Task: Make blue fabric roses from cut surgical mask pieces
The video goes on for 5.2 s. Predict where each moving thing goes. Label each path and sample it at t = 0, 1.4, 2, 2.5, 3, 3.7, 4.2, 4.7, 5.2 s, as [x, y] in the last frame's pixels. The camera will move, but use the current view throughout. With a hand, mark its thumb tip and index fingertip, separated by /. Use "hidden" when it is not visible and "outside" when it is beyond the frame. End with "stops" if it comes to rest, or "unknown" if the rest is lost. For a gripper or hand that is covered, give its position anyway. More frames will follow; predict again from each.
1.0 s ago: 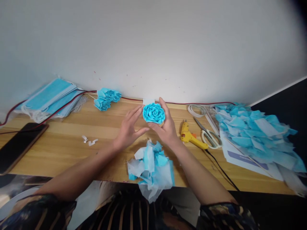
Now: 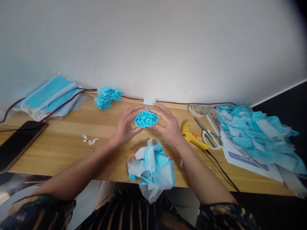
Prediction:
blue fabric rose on a wooden stick: [146, 119] [161, 103] [162, 113] [156, 118] [153, 122] [166, 109] [161, 111] [157, 116] [155, 122]
left hand: [144, 124]/[148, 111] [142, 117]/[141, 118] [142, 118]/[143, 106] [149, 124]/[153, 107] [147, 124]/[150, 114] [146, 121]/[146, 115] [144, 118]/[143, 118] [146, 120]/[146, 122] [149, 123]/[148, 124]
right hand: [148, 124]/[147, 109] [166, 121]/[171, 91] [152, 124]/[168, 94] [144, 130]/[155, 103] [143, 129]/[148, 111] [163, 113]/[172, 94] [160, 125]/[171, 93] [156, 134]/[170, 93] [147, 133]/[167, 96]

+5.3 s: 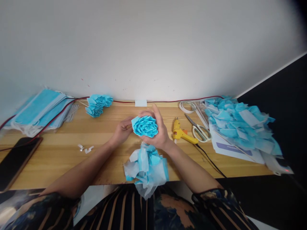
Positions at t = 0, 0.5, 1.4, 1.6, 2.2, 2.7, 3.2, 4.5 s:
blue fabric rose on a wooden stick: [145, 126] [143, 123] [140, 127] [143, 130] [139, 122] [142, 126] [143, 128] [134, 115]
left hand: [140, 127]/[140, 127] [139, 125]/[139, 126] [141, 128]/[140, 129] [142, 129]/[141, 130] [137, 125]/[139, 123] [140, 128]/[141, 127] [141, 128]/[141, 127] [133, 119]/[133, 118]
right hand: [136, 138]/[150, 103] [138, 144]/[152, 101] [139, 125]/[137, 123] [138, 127]/[136, 124] [143, 125]/[141, 108] [135, 148]/[154, 104] [134, 141]/[149, 103] [132, 135]/[141, 98]

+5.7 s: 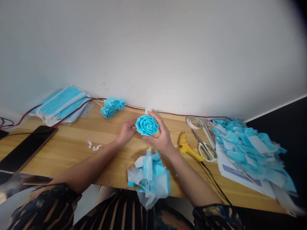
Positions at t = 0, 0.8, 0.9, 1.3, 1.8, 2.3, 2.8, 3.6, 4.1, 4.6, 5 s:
left hand: [143, 126]/[142, 129] [144, 126]/[142, 126] [143, 126]/[142, 127] [143, 127]/[142, 128] [142, 127]/[141, 129] [146, 130]/[146, 132] [147, 130]/[146, 131] stops
right hand: [141, 139]/[150, 112] [143, 140]/[159, 108] [143, 138]/[159, 108] [145, 135]/[158, 108] [146, 145]/[164, 106] [141, 145]/[160, 109] [144, 150]/[160, 108] [142, 149]/[160, 109] [148, 147]/[160, 109] [150, 125]/[147, 121] [146, 130]/[144, 129]

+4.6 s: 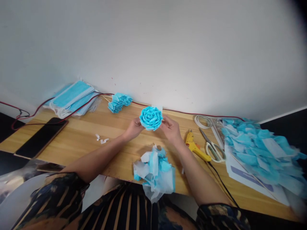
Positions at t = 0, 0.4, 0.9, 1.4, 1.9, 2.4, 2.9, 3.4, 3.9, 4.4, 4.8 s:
blue fabric rose on a wooden stick: [151, 118] [154, 123] [166, 112] [161, 107] [149, 119] [147, 120] [152, 115] [152, 116] [148, 117] stops
right hand: [157, 122]/[154, 118] [153, 126]/[151, 125] [163, 119]/[161, 123] [161, 120]/[157, 122] [156, 125]/[153, 129] [153, 127]/[150, 130] [157, 124]/[152, 127] [155, 124]/[154, 128] [153, 125]/[153, 129] [152, 125]/[153, 128] [154, 124]/[154, 126]

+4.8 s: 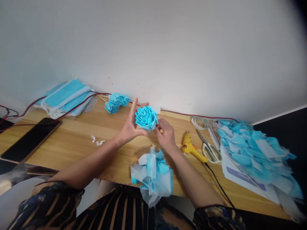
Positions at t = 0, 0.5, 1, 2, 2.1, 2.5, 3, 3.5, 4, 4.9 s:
blue fabric rose on a wooden stick: [146, 118] [144, 120] [145, 119] [144, 119] [145, 118] [151, 114] [151, 114] [146, 117] [155, 111] [147, 117]
left hand: [145, 139]/[136, 97] [150, 138]/[136, 97] [148, 137]/[136, 97] [148, 131]/[134, 97] [148, 134]/[135, 97] [147, 133]/[134, 97] [148, 131]/[136, 96] [147, 126]/[142, 102] [145, 128]/[137, 97] [150, 130]/[137, 97]

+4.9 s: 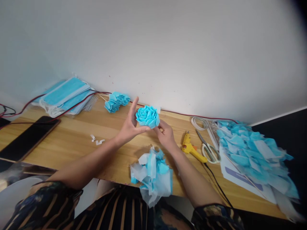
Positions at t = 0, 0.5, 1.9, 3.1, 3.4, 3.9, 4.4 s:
blue fabric rose on a wooden stick: [148, 116] [149, 114] [150, 122] [151, 122] [150, 121] stops
left hand: [150, 130]/[138, 96] [147, 130]/[138, 97] [151, 134]/[149, 113] [151, 135]/[150, 110] [151, 132]/[150, 110] [150, 130]/[150, 113] [150, 128]/[150, 115]
right hand: [151, 125]/[151, 128] [152, 126]/[150, 128] [162, 135]/[168, 107] [152, 130]/[157, 111] [153, 130]/[157, 112] [153, 129]/[151, 115] [153, 128]/[150, 116]

